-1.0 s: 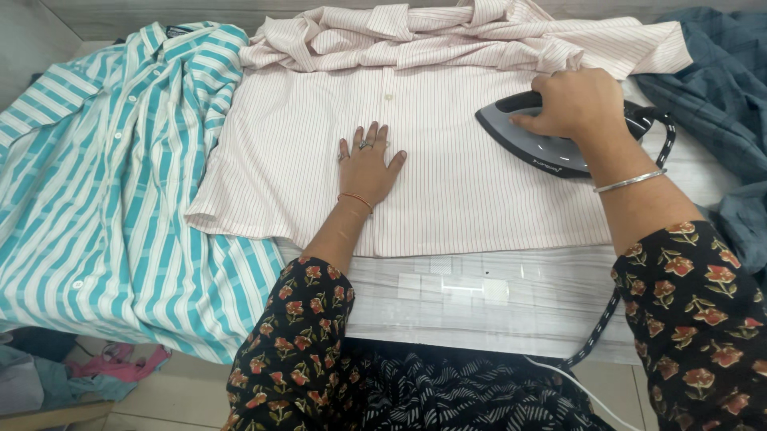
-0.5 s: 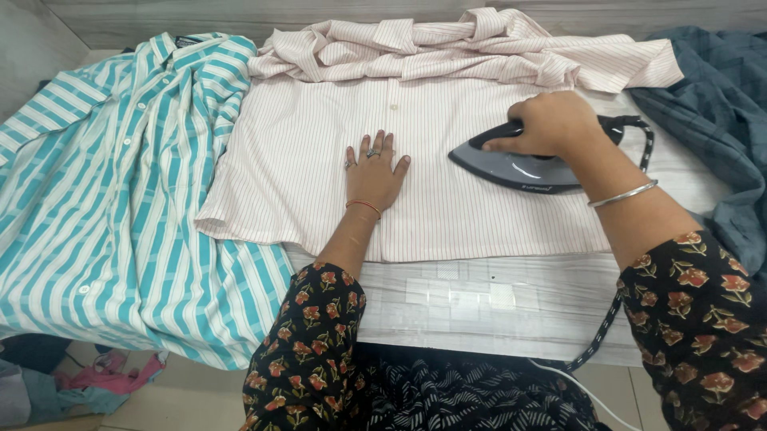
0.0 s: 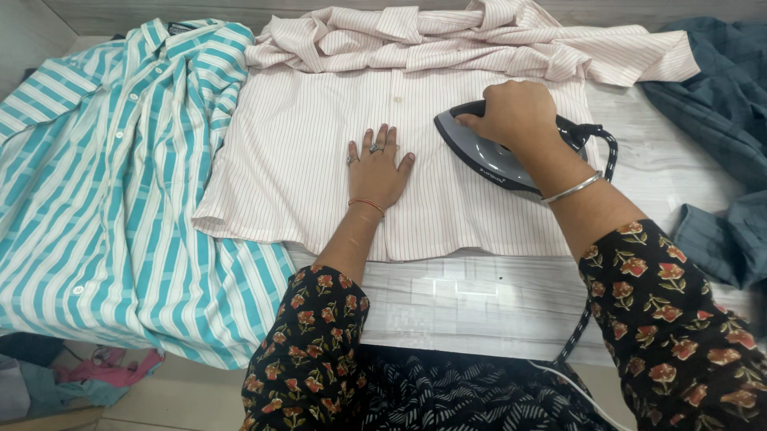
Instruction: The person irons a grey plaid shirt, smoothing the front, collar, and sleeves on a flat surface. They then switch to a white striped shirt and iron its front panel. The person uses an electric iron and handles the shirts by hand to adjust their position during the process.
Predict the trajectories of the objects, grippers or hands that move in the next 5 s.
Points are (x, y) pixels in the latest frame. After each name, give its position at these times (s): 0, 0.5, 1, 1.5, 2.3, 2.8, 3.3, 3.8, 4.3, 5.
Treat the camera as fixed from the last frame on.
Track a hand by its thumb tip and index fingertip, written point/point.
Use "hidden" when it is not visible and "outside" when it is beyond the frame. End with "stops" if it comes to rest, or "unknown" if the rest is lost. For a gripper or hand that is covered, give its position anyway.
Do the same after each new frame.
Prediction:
black and grey electric iron: (509, 146) (530, 128) (553, 153) (596, 205) (685, 222) outside (764, 126) (720, 146) (720, 146) (702, 136)
white pinstriped shirt: (416, 129) (416, 129) (416, 129) (416, 129) (416, 129) (416, 129) (416, 129) (424, 130) (453, 134) (449, 135)
left hand: (410, 156)/(390, 129) (412, 157)/(392, 128) (423, 139)/(406, 114) (458, 133)/(447, 103) (457, 132)/(445, 105) (457, 132)/(442, 105) (461, 138)/(445, 111) (423, 139)/(422, 120) (320, 145)/(296, 123) (313, 149)/(288, 129)
right hand: (457, 125)/(497, 115) (484, 104)/(525, 95) (490, 162)/(533, 137) (530, 239)/(571, 203) (618, 259)/(649, 225) (695, 76)/(763, 73) (649, 118)/(678, 104) (473, 114)/(499, 85) (514, 114)/(530, 86) (637, 164)/(669, 150)

